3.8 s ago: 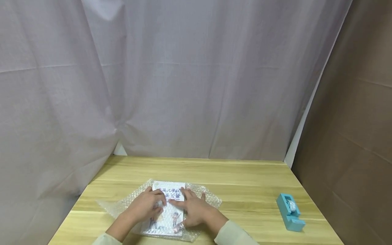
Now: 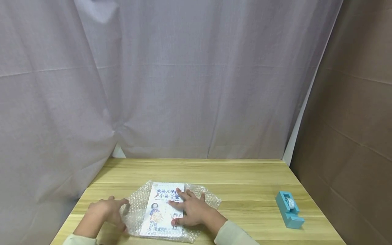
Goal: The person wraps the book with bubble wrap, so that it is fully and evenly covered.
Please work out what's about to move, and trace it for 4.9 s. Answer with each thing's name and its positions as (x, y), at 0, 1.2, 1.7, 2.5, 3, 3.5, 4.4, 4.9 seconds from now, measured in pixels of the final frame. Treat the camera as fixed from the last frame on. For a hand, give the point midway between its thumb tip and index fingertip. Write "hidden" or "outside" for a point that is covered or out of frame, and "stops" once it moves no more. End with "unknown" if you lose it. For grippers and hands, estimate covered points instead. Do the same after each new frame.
clear bubble wrap sheet: hidden (164, 211) (169, 211) (176, 211) stops

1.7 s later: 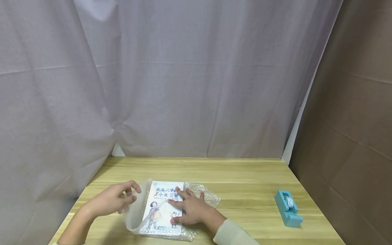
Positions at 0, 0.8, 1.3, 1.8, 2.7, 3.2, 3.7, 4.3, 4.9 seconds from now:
left hand: (147, 195) (171, 196) (174, 195) (175, 195) (180, 201) (183, 203) (183, 205) (184, 206) (185, 208)

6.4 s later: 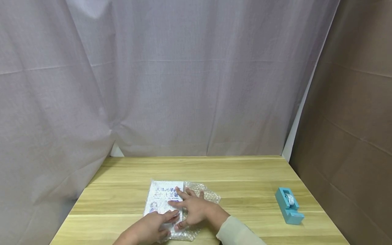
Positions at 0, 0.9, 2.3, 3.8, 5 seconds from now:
left hand: (182, 222) (181, 207) (185, 206) stops
right hand: (178, 214) (178, 213) (180, 212) (217, 196) (215, 192)

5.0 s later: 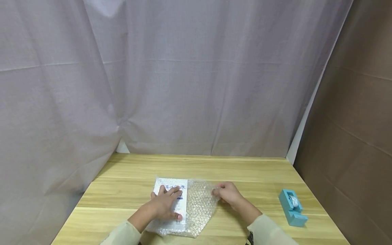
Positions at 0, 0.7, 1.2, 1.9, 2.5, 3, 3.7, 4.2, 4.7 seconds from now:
clear bubble wrap sheet: (182, 207) (179, 206) (175, 206) (173, 206) (171, 206) stops
left hand: (189, 203) (189, 203) (189, 203) (189, 203) (188, 202) (186, 203) (184, 188) (177, 192) (172, 191)
right hand: (219, 191) (211, 184) (204, 181) (196, 182) (191, 184) (193, 193) (189, 191) stops

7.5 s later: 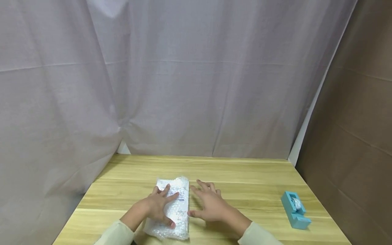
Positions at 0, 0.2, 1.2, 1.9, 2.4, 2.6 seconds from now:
right hand: (195, 198) (200, 198) (237, 204) (270, 207) (288, 210) unknown

